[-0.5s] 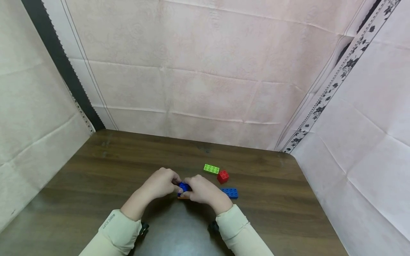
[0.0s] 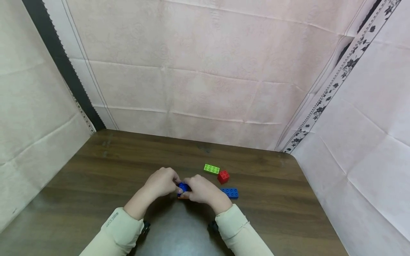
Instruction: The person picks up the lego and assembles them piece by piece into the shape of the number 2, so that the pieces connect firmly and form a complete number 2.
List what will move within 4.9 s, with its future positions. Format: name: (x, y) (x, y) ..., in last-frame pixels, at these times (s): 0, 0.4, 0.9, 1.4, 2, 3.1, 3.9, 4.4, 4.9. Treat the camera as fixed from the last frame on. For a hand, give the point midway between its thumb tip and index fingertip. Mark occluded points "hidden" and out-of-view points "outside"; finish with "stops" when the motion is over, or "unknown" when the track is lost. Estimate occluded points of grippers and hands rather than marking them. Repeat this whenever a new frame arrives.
right hand: (181, 192) (181, 193) (181, 193) (181, 193) (180, 194) (203, 186) (221, 189) (226, 193) (226, 195)

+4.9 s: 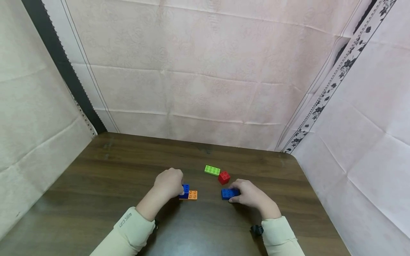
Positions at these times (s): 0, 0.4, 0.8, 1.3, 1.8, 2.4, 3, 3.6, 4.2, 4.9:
long blue lego brick: (230, 193) (227, 192) (224, 191) (217, 189) (208, 188) (194, 187) (191, 186) stops
right hand: (227, 196) (225, 194) (221, 192) (213, 192) (204, 191) (191, 190) (186, 190) stops

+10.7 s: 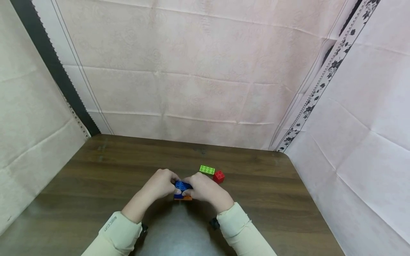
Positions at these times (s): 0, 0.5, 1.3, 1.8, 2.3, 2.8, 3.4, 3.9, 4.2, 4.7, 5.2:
right hand: (180, 190) (180, 190) (180, 191) (180, 190) (180, 190) (181, 191) (181, 191) (181, 190) (182, 189) (186, 187) (190, 185)

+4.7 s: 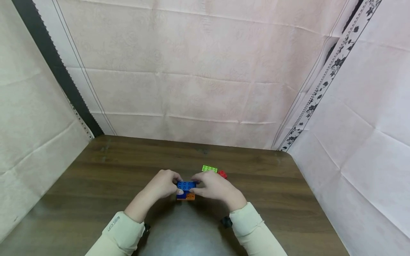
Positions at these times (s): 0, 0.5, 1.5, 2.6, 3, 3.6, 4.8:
right hand: (188, 188) (192, 185) (216, 175) (217, 176) (217, 175) (215, 176) (211, 175)

